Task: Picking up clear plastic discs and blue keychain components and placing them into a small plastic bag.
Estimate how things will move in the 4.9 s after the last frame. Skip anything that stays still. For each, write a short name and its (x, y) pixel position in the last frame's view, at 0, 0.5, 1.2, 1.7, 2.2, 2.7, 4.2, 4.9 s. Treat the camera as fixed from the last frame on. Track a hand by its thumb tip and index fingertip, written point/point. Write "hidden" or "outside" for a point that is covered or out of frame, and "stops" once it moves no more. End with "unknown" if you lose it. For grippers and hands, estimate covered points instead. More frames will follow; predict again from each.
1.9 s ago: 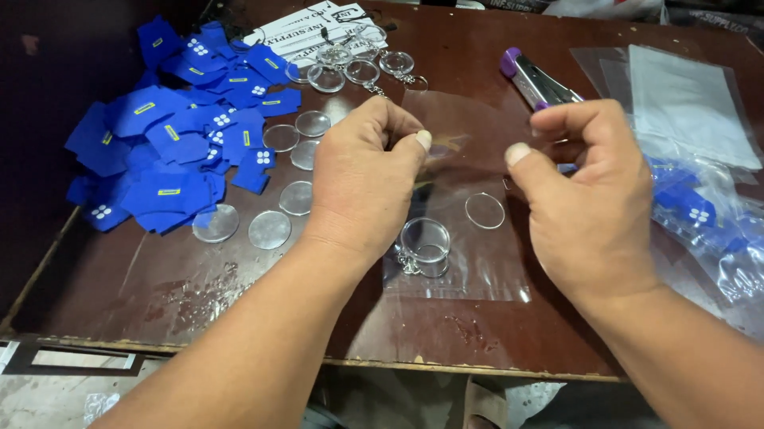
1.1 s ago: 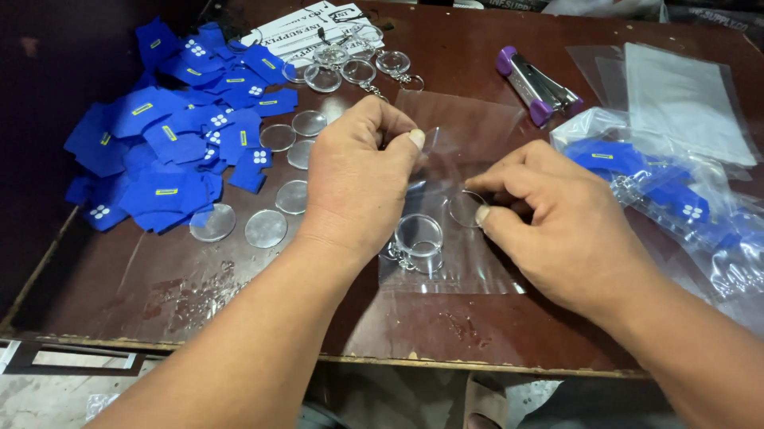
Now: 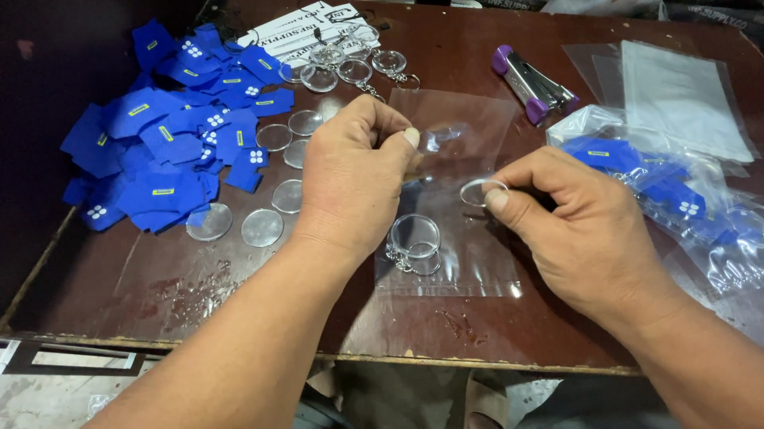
clear plastic disc: (483, 193) (513, 164) (516, 177) (510, 175) (504, 182) (475, 207) (468, 146) (476, 138)
right hand: (491, 193)/(483, 201) (526, 170)/(517, 173) (509, 195)/(523, 195) (512, 185)/(520, 191) (504, 193)/(506, 184) (486, 209)/(482, 200) (483, 145)/(476, 145) (492, 134)/(487, 134)

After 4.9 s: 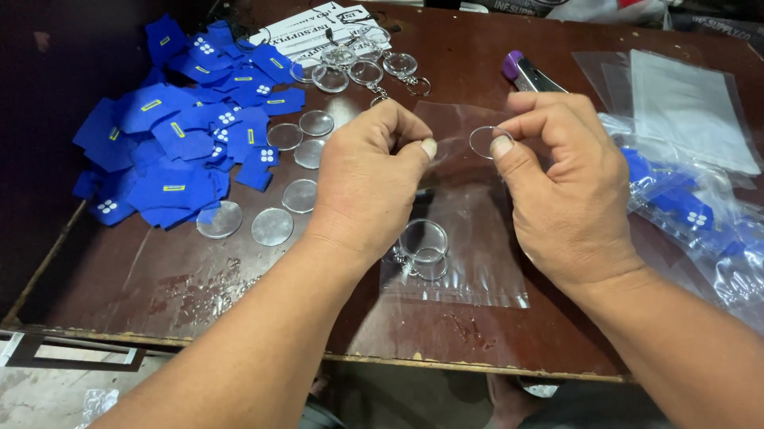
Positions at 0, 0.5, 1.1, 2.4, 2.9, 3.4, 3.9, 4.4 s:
clear plastic disc: (491, 142) (486, 145) (486, 145) (503, 135) (505, 133) (534, 96) (497, 114) (480, 133)
small clear plastic bag containing a keychain: (458, 204) (455, 208) (455, 207) (454, 211) (453, 213) (455, 213) (449, 221) (450, 218)
right hand: (506, 139)/(501, 139) (499, 145)/(495, 148) (499, 148)/(492, 144) (516, 134)/(513, 137) (518, 131)/(513, 133) (543, 99)/(541, 96) (507, 108)/(503, 109) (491, 121)/(481, 132)

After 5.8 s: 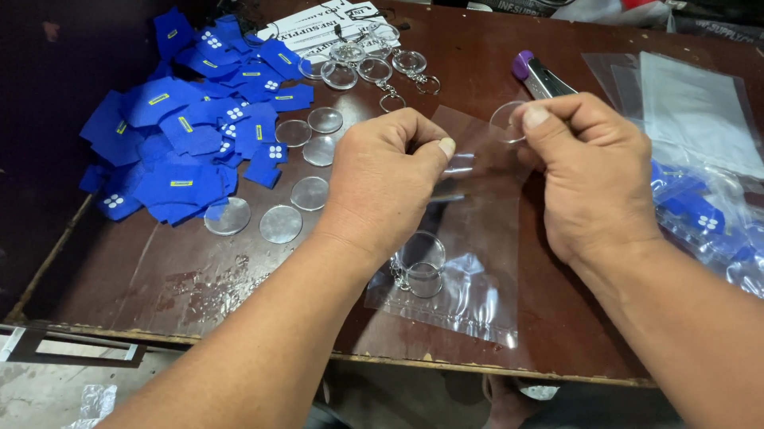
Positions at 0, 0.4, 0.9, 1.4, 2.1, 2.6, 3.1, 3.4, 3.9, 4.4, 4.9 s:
clear plastic disc: (512, 123) (498, 133) (493, 134) (494, 133) (491, 138) (499, 132) (505, 119) (488, 132) (499, 128) (494, 129) (506, 123)
right hand: (526, 111)/(521, 117) (509, 119)/(501, 128) (505, 119)/(500, 124) (505, 120)/(495, 126) (501, 125)/(498, 130) (510, 120)/(504, 121) (511, 122)/(513, 120) (498, 132)/(496, 135) (509, 129)/(511, 127) (505, 132)/(501, 132) (515, 122)/(512, 129)

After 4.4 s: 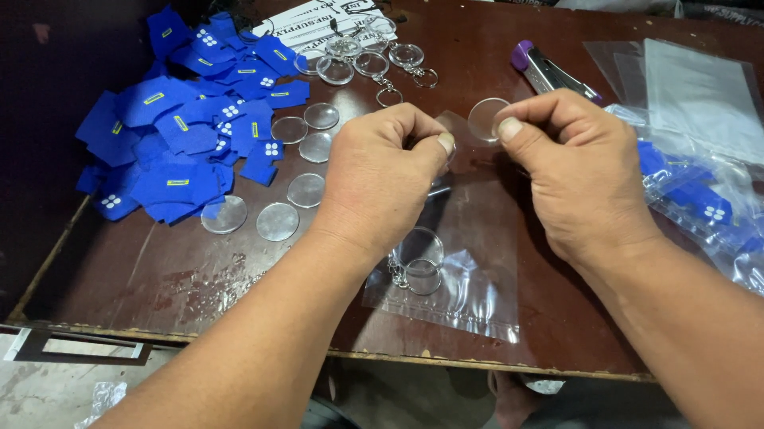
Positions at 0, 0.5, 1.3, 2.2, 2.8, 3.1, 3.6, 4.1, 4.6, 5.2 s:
clear plastic disc: (491, 120) (503, 114) (518, 106) (498, 121) (500, 121) (521, 106) (489, 126) (512, 110) (520, 104) (507, 112)
left hand: (442, 145)/(443, 161) (441, 142)/(441, 161) (438, 135)/(440, 155) (437, 135)/(447, 141) (431, 131)/(435, 151) (434, 136)/(438, 155) stops
right hand: (503, 124)/(498, 124) (513, 113)/(509, 120) (531, 109)/(525, 111) (506, 120)/(503, 125) (511, 118)/(507, 123) (531, 107)/(528, 112) (499, 124)/(496, 125) (523, 110)/(517, 113) (532, 106)/(526, 109) (519, 112)/(515, 113)

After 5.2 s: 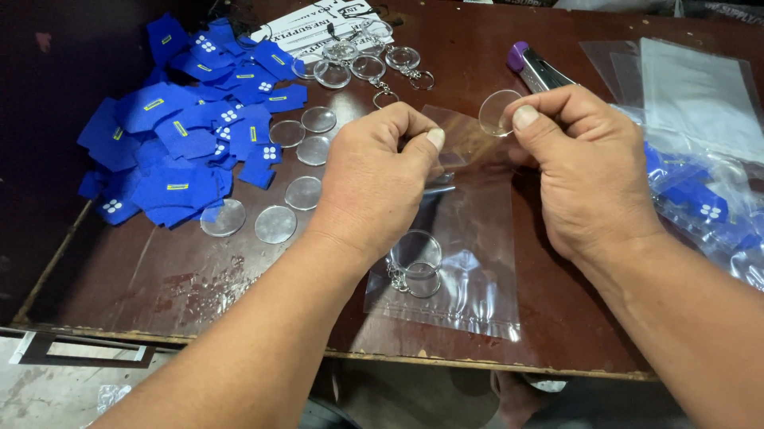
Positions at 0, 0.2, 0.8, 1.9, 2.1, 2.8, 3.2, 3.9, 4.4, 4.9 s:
clear plastic disc: (501, 113) (504, 111) (496, 117) (461, 147) (462, 145) (481, 131) (489, 123) (461, 148) (511, 108) (500, 115)
right hand: (513, 113)/(509, 114) (515, 111)/(512, 116) (510, 116)/(507, 119) (478, 140)/(468, 148) (480, 134)/(471, 142) (495, 121)/(488, 128) (504, 118)/(499, 121) (475, 138)/(467, 149) (529, 104)/(522, 115) (516, 109)/(509, 119)

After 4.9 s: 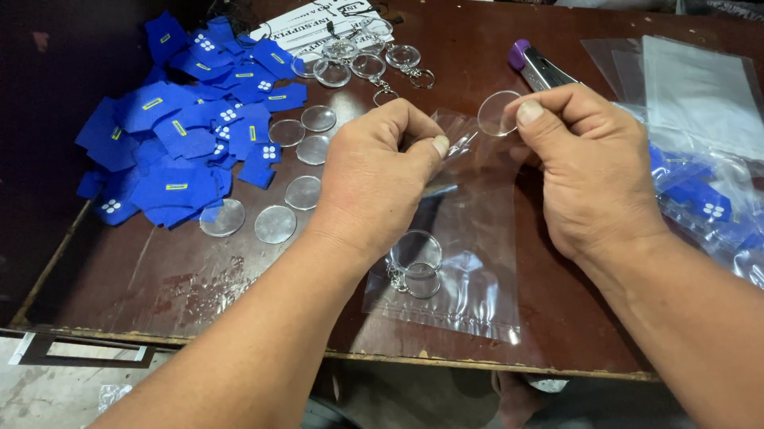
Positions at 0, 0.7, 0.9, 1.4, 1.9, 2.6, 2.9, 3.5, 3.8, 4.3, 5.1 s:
clear plastic disc: (500, 113) (509, 109) (495, 121) (467, 144) (504, 115) (483, 129) (480, 146) (513, 108) (494, 122) (468, 141) (501, 116)
left hand: (436, 148)/(439, 155) (446, 155)/(440, 154) (444, 151)/(441, 153) (439, 137)/(439, 150) (446, 150)/(444, 152) (446, 143)/(442, 156) (435, 130)/(430, 158) (442, 134)/(451, 162) (441, 135)/(444, 157) (434, 129)/(438, 151) (436, 138)/(436, 153)
right hand: (516, 107)/(510, 118) (527, 105)/(516, 113) (508, 114)/(502, 120) (480, 132)/(469, 141) (523, 109)/(511, 123) (499, 118)/(491, 131) (491, 136)/(482, 145) (532, 103)/(518, 117) (511, 117)/(499, 130) (484, 130)/(476, 139) (518, 109)/(508, 120)

